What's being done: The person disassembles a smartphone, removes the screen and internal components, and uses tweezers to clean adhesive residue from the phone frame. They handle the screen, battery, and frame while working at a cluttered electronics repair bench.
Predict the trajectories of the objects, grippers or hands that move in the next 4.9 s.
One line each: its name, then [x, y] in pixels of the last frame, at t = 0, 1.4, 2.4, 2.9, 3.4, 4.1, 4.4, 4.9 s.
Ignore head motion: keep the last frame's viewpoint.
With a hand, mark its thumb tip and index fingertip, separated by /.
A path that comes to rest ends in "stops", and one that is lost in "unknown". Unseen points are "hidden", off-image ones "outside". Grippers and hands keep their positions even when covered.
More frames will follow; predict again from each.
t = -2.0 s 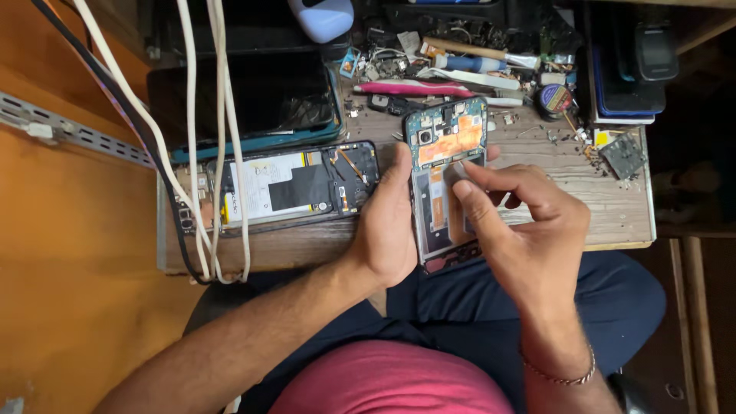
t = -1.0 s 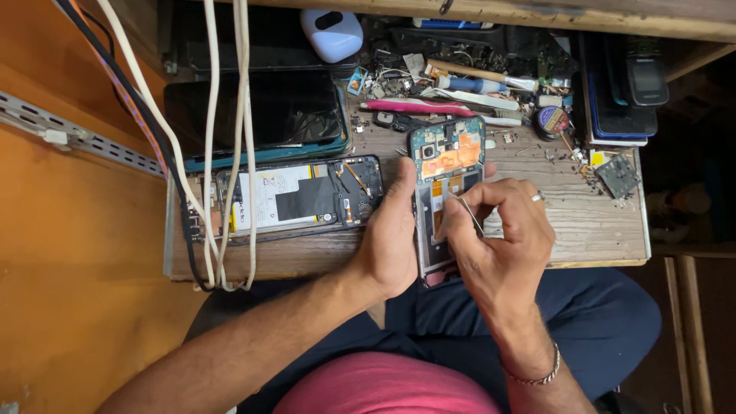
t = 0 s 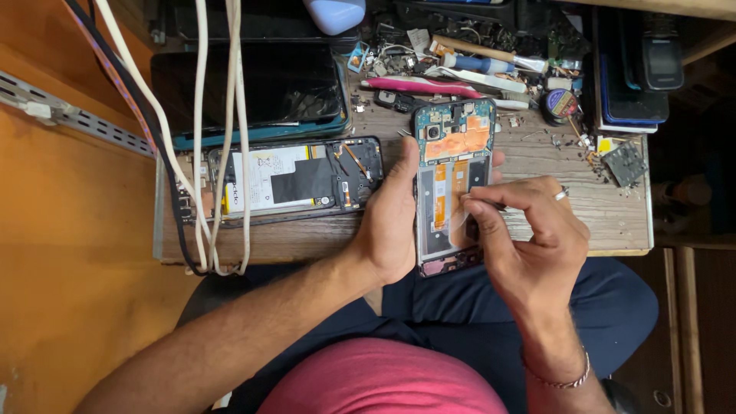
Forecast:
smartphone frame with circuit board: [453, 187] [422, 188] [425, 193] [422, 193] [418, 190] [433, 190] stops
clear tape strip: [458, 221] hidden [669, 170] hidden hidden [619, 215] stops
small metal razor blade: [489, 205] hidden hidden hidden hidden hidden hidden [550, 159]
left hand: [406, 138]/[490, 147] [371, 138]/[448, 138] [377, 143]/[454, 143] [371, 145]/[447, 144] [365, 138]/[443, 139] [384, 142]/[455, 152] [384, 142]/[459, 137] [375, 137]/[464, 142]
right hand: [479, 205]/[488, 197] [656, 210]/[656, 200] [668, 173]/[672, 182] [590, 246]/[598, 225] [530, 185]/[537, 182] [441, 188]/[462, 167] [437, 173]/[447, 163] [484, 249]/[492, 269]

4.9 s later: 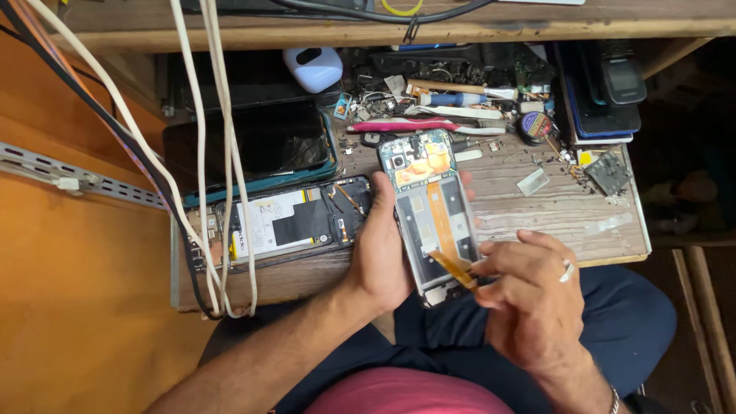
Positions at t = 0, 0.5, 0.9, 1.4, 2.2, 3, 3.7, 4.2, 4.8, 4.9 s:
smartphone frame with circuit board: [430, 216] [456, 196] [480, 189] [476, 198] [480, 198] [516, 184] [529, 190] [532, 187] [535, 184] [535, 179]
phone screen with orange flex cable: hidden hidden [450, 182] [449, 186] [451, 178] [505, 205] [514, 211] [517, 210] [524, 203] [523, 200]
small metal razor blade: [532, 182] [532, 182] [532, 182] [532, 182] [532, 182] [532, 182] [532, 182] [532, 182] [545, 181] [547, 181]
left hand: [373, 175]/[455, 170] [475, 251]/[427, 132] [500, 212]/[463, 104] [501, 200]/[472, 112] [503, 183]/[464, 103] [524, 212]/[522, 163] [531, 221]/[539, 170] [531, 221]/[539, 170] [535, 214]/[537, 170] [531, 214]/[536, 169]
right hand: [482, 267]/[489, 285] [437, 271]/[467, 171] [485, 244]/[430, 182] [475, 241]/[444, 216] [485, 239]/[447, 207] [548, 198]/[541, 171] [564, 204]/[560, 179] [567, 210]/[561, 184] [528, 191]/[529, 176] [529, 198]/[528, 168]

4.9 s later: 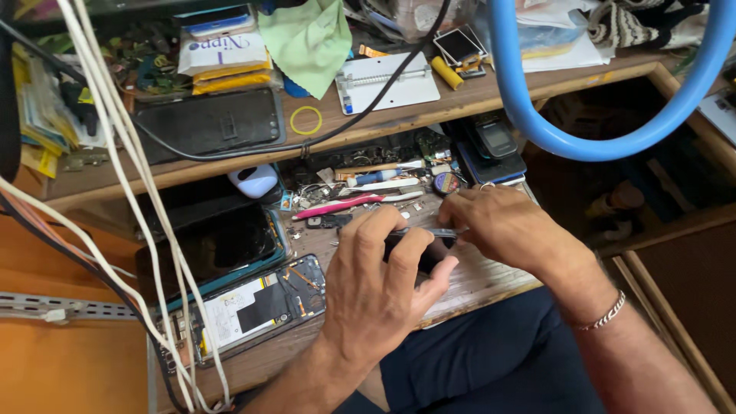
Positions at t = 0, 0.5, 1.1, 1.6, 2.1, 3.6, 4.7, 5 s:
smartphone frame with circuit board: [435, 236] [427, 232] [430, 235] [431, 236] [430, 242] [427, 272] stops
phone screen with orange flex cable: [430, 254] [422, 248] [422, 252] [425, 253] [425, 259] [417, 292] [415, 296] [413, 298]
left hand: [447, 262]/[424, 231] [439, 256]/[412, 228] [442, 257]/[415, 230] [442, 258]/[417, 233] [446, 261]/[418, 237] [438, 288]/[415, 257] [442, 277]/[413, 266] [437, 278]/[411, 265]
right hand: [458, 244]/[450, 220] [466, 239]/[470, 219] [457, 243]/[472, 230] [461, 243]/[473, 226] [462, 252]/[465, 231] [450, 292]/[458, 271] [436, 304]/[445, 289] [428, 311]/[441, 295]

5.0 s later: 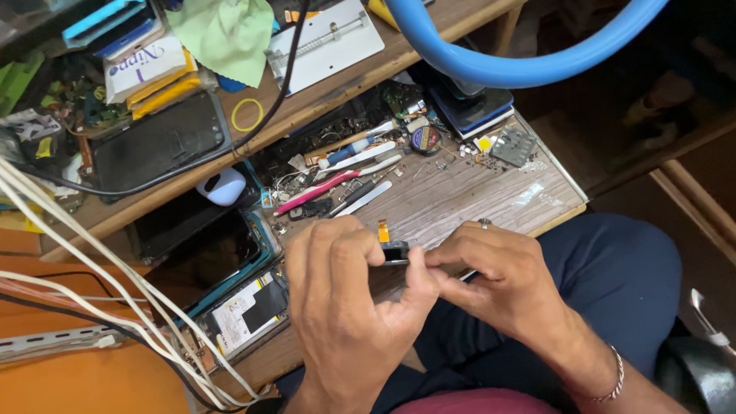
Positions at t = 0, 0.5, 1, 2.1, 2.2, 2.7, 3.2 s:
smartphone frame with circuit board: [393, 250] [375, 259] [373, 262] [383, 257] stops
phone screen with orange flex cable: [388, 279] [366, 293] [365, 296] [374, 292] stops
small metal razor blade: hidden [399, 269] [398, 267] [415, 274] [417, 273] [428, 265] [440, 258]
left hand: [416, 251]/[375, 247] [395, 260]/[359, 264] [394, 264]/[358, 268] [403, 259]/[369, 259] stops
right hand: [426, 279]/[435, 262] [420, 289]/[417, 270] [420, 282]/[429, 275] [416, 289]/[424, 276] [417, 287]/[427, 272] [413, 284]/[435, 279] [440, 263]/[449, 257]

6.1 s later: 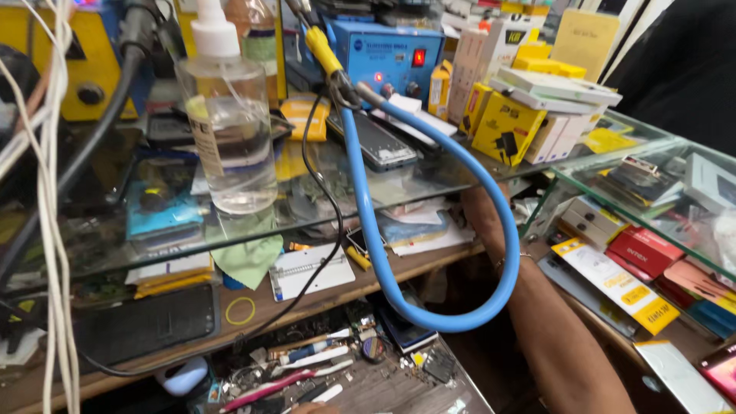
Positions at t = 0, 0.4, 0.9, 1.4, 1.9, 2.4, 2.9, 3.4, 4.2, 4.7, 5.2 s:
glossy black card with gold lettering: hidden [481, 202] [579, 319] outside outside outside outside outside [513, 249] hidden hidden
right hand: [467, 175]/[466, 177] [491, 216]/[500, 208] [573, 380]/[590, 364] outside outside outside outside outside [528, 280]/[523, 280] [467, 128]/[461, 124] [472, 390]/[468, 369]

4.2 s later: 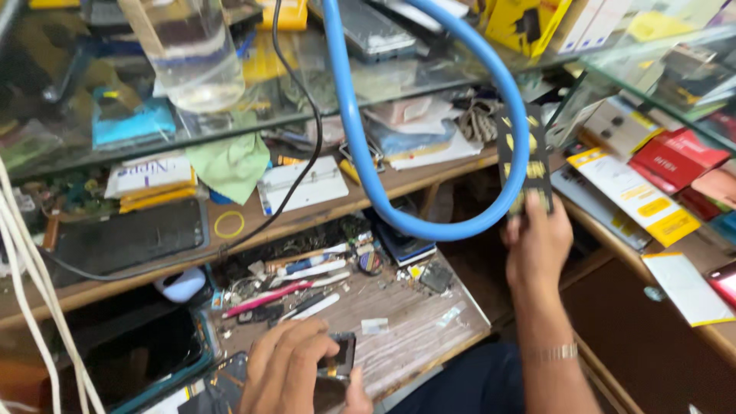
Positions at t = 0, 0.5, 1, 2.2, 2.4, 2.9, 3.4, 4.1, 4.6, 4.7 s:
smartphone frame with circuit board: [342, 352] [350, 347] [333, 329] [356, 284] [372, 303] [383, 304] [376, 310] [374, 321] [381, 318] [380, 318]
phone screen with orange flex cable: [330, 389] [324, 376] [318, 362] [208, 399] outside [231, 378] [223, 386] outside outside outside
left hand: [351, 374]/[326, 350] [340, 345]/[334, 345] [343, 351]/[317, 327] [164, 380]/[166, 293] [129, 361]/[175, 286] [167, 308]/[209, 252] [167, 316]/[206, 274] [213, 325]/[227, 330] [159, 318]/[186, 334] [162, 331]/[189, 349]
right hand: [537, 192]/[532, 193] [483, 13]/[476, 9] [467, 296]/[465, 278] [368, 335]/[320, 276] [415, 313]/[333, 302] [434, 301]/[348, 326] [429, 304]/[331, 328] [431, 311]/[326, 328] [438, 312]/[334, 327] [438, 313]/[334, 329]

